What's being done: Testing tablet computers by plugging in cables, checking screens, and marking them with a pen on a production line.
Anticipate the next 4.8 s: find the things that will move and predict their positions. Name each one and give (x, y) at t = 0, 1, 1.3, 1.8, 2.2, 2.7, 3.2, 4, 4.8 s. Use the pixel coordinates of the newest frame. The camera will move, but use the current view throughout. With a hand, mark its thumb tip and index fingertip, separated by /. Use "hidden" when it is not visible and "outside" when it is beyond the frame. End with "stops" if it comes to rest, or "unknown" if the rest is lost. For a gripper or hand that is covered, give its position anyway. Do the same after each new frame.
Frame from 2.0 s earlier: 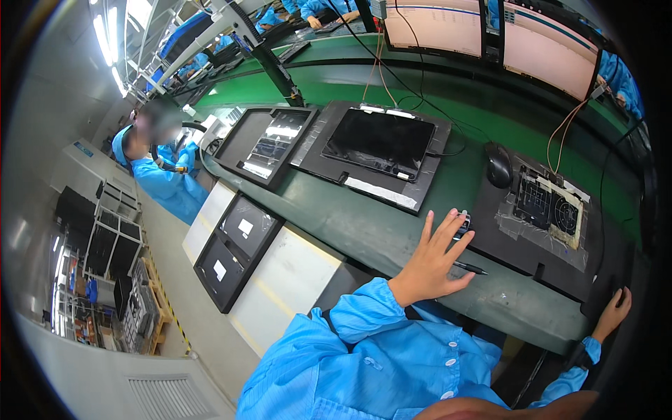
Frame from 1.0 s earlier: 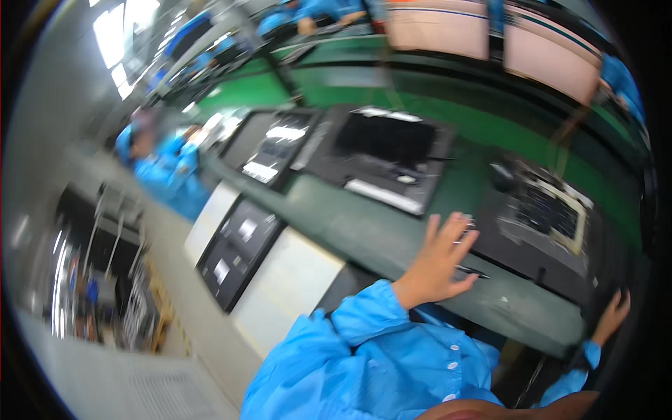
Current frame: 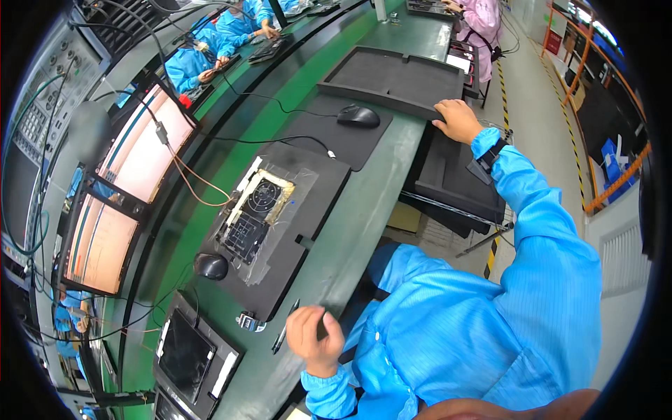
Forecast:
empty black foam tray: (392, 82) (359, 78) (248, 171) outside outside outside outside outside outside
black cable with black plug: (169, 297) (169, 297) (169, 297) (169, 297) (169, 297) (169, 297) (169, 297) (169, 297) (153, 316)
left hand: (325, 314)/(321, 311) (350, 284)/(340, 294) (360, 291)/(348, 294) outside/(390, 408) (374, 410)/outside (353, 412)/outside outside (232, 358)/(198, 361) (182, 376)/(181, 363)
right hand: (434, 119)/(436, 104) (410, 117)/(420, 106) (400, 197)/(401, 189) (328, 397)/(323, 405) (333, 402)/(319, 404) (332, 299)/(329, 297) (341, 281)/(340, 279) (268, 312)/(254, 306) (190, 340)/(183, 327)

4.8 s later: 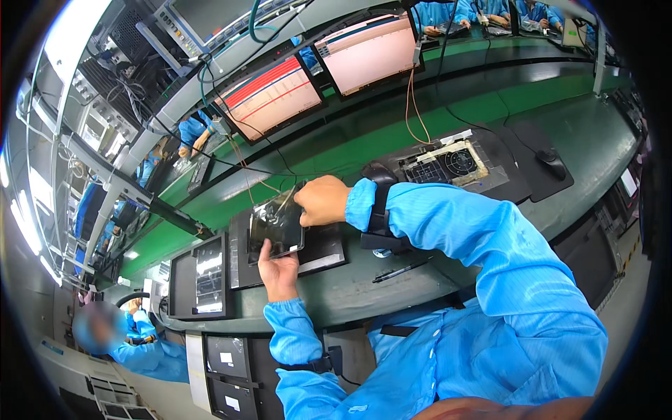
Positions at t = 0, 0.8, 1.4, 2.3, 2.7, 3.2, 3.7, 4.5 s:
black tablet computer: (276, 225) (389, 241) (420, 239) (421, 240) (423, 239) (399, 232) (354, 231) (353, 237)
black cable with white plug: hidden (476, 128) (476, 128) (476, 128) (476, 128) (476, 128) (517, 109) (460, 153)
black cable with black plug: (292, 178) (314, 184) (331, 187) stops
left hand: (262, 241)/(271, 231) (385, 274)/(390, 253) (417, 270)/(415, 250) (424, 270)/(421, 247) (424, 270)/(419, 246) (402, 262)/(399, 242) (350, 264)/(350, 251) (354, 271)/(353, 255)
right hand: (306, 220)/(308, 206) (544, 171)/(546, 150) (545, 172)/(545, 151) (546, 168)/(548, 152) (547, 168)/(547, 152) (524, 173)/(515, 156) (523, 161)/(526, 154) (439, 238)/(435, 225)

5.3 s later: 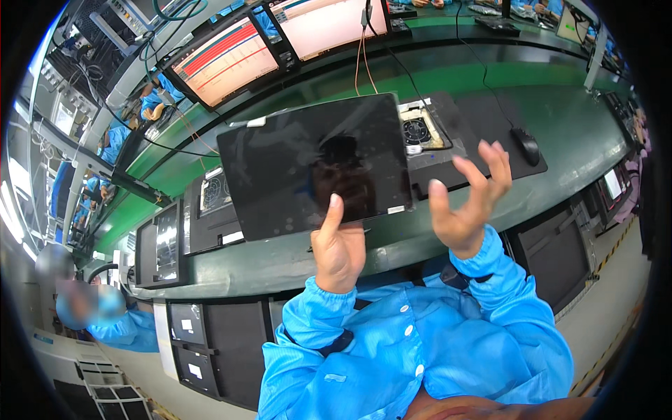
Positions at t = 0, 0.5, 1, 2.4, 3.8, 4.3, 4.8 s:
black tablet computer: (317, 166) (420, 130) (407, 142) (402, 144) (402, 141) (393, 147) (399, 148)
black cable with white plug: (417, 89) (466, 65) (451, 77) stops
left hand: (333, 198)/(339, 177) (398, 185)/(420, 192) (400, 188)/(359, 148) (399, 184)/(360, 159) (394, 189)/(360, 176) stops
right hand: (433, 181)/(449, 161) (480, 131)/(473, 134) (458, 140)/(453, 145) (456, 166)/(459, 143) (355, 161)/(351, 144) (350, 145)/(347, 131) (356, 156)/(352, 144)

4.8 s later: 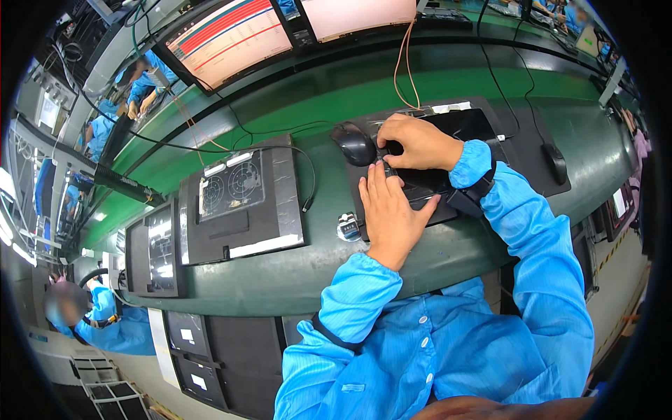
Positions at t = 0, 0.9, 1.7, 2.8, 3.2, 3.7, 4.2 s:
left hand: (432, 197)/(398, 181) (425, 199)/(391, 172) (425, 183)/(388, 152) (432, 193)/(394, 155) (475, 233)/(461, 241) (489, 240)/(475, 245) (490, 244)/(476, 246)
right hand: (388, 158)/(384, 145) (438, 154)/(436, 130) (486, 171)/(494, 150) (484, 174)/(492, 150) (462, 159)/(462, 137) (347, 153)/(345, 126) (407, 150)/(396, 126)

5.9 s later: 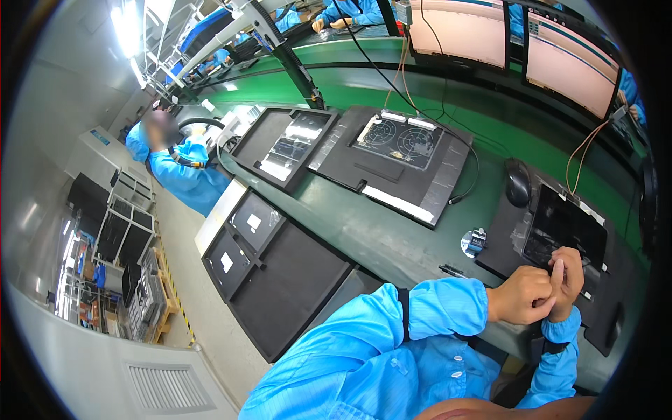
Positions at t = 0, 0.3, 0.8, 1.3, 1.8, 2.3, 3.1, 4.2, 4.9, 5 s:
left hand: (550, 301)/(535, 302) (550, 302)/(535, 302) (550, 301)/(534, 302) (550, 301)/(534, 301) (551, 301)/(534, 302) (551, 301)/(535, 303) (318, 73)/(307, 64) (415, 210)/(416, 216) stops

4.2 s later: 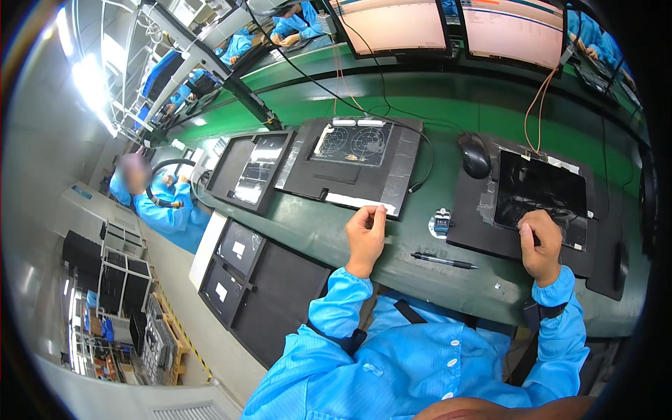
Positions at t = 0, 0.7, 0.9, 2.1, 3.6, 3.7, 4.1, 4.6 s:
left hand: (380, 206)/(383, 211) (377, 203)/(381, 210) (377, 204)/(380, 210) (235, 139)/(209, 139) (368, 213)/(367, 217) (366, 214)/(366, 219) (359, 214)/(360, 220) (468, 314)/(479, 297)

